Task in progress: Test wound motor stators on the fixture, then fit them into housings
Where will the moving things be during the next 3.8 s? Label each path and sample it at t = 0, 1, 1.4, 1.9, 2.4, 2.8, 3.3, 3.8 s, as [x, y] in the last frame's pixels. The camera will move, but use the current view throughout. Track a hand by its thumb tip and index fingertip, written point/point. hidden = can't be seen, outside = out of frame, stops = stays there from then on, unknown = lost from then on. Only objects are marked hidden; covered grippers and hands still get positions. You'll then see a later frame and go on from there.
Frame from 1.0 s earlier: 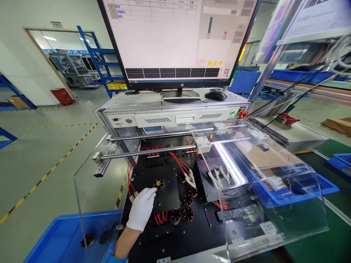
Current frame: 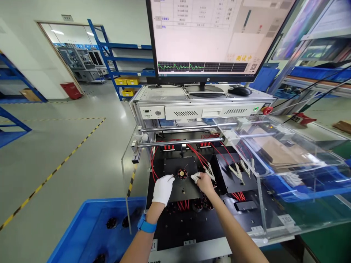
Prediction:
white test clip with red leads: [208, 172] [208, 167] [199, 179] [192, 175] stops
white test clip with red leads: [212, 171] [212, 171] [212, 171] hidden hidden hidden hidden [199, 169]
left hand: [173, 178]/[174, 175] [185, 185]/[188, 185] [188, 185]/[191, 185] stops
right hand: [194, 176]/[194, 179] [205, 168]/[210, 157] [194, 167]/[195, 165] [190, 165]/[191, 164] stops

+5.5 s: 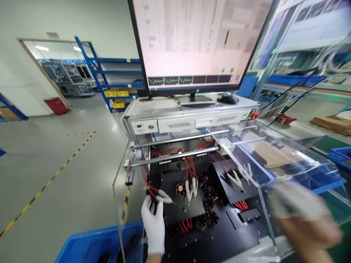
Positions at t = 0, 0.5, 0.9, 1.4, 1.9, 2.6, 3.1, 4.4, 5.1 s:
clear acrylic sliding cover: [288, 175] [231, 192] [185, 205] stops
white test clip with red leads: [236, 180] [236, 180] [236, 180] [234, 175] [240, 192] stops
white test clip with red leads: [245, 174] [245, 174] [245, 174] [250, 168] [256, 167] [264, 167] [264, 167] [266, 166] [268, 164]
white test clip with red leads: [250, 171] [247, 164] [245, 160] [252, 164] [260, 168] [260, 168] hidden hidden hidden
copper-wound black stator: hidden hidden [234, 172] [234, 172] [235, 172] [313, 236] hidden hidden hidden
copper-wound black stator: hidden hidden hidden hidden hidden [240, 190] [232, 172] [236, 173] [236, 172]

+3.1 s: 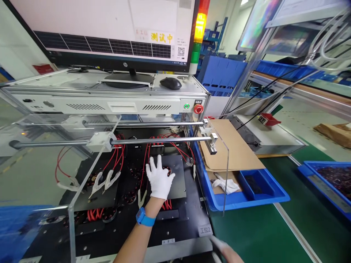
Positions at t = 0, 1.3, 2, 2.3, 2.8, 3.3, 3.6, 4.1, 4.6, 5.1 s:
white test clip with red leads: [141, 199] [141, 199] [141, 199] [141, 199] [141, 199] [141, 199] [141, 199] [141, 199] [141, 199] [134, 195]
white test clip with red leads: [194, 172] [170, 174] [159, 174] [159, 173] [150, 174] stops
white test clip with red leads: hidden hidden hidden hidden [192, 167] [193, 170] [191, 173] [181, 172] [182, 173] [185, 173]
left hand: [174, 173]/[168, 173] [159, 184]/[163, 180] [170, 181]/[173, 185] [170, 182]/[173, 184] [169, 184]/[172, 183] [169, 184]/[171, 184] [171, 186]/[173, 185] [170, 185]/[172, 184] [170, 185]/[173, 184] [150, 192]/[146, 189]
right hand: [209, 239]/[207, 230] [167, 169]/[173, 165] [167, 162]/[173, 162] [173, 161]/[176, 159] [191, 169]/[188, 164] [185, 167]/[189, 162] [185, 164]/[190, 157] [178, 161]/[184, 156] [179, 161]/[185, 156] [184, 165]/[193, 157]

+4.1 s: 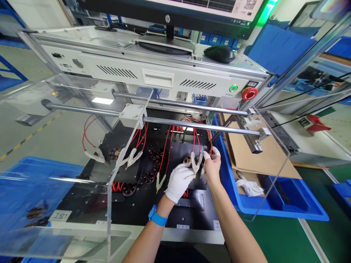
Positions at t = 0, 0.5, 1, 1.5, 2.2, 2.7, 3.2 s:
clear acrylic sliding cover: [60, 169] [60, 169] [60, 169] [60, 169] [60, 169] [182, 167] [212, 188]
white test clip with red leads: [95, 155] [95, 155] [95, 155] [95, 155] [95, 155] [95, 155] [102, 153]
white test clip with red leads: [160, 181] [160, 181] [160, 178] [170, 168] [181, 167] stops
left hand: [194, 175]/[197, 174] [194, 175]/[197, 175] [169, 177]/[165, 172] [169, 158]/[158, 150] outside [89, 217]/[95, 220] [88, 148]/[79, 136]
right hand: [205, 151]/[211, 147] [207, 152]/[212, 148] [211, 157]/[222, 150] [184, 173]/[179, 173] unknown

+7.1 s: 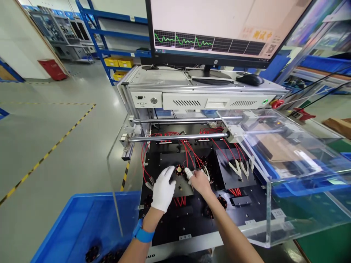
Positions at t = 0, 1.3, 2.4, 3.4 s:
white test clip with red leads: [190, 178] [195, 175] [187, 168] [187, 168]
white test clip with red leads: [207, 174] hidden [202, 169] [198, 165]
left hand: [173, 180]/[175, 166] [184, 180]/[186, 181] stops
right hand: [187, 168]/[190, 181] [193, 167]/[198, 163] [200, 172]/[199, 167] [193, 158]/[194, 156]

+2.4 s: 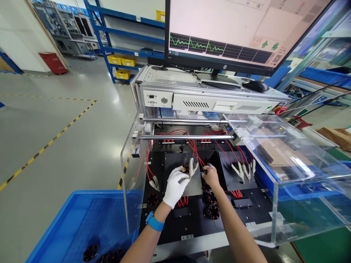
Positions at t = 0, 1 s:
right hand: [203, 173]/[202, 168] [198, 158]/[198, 157]

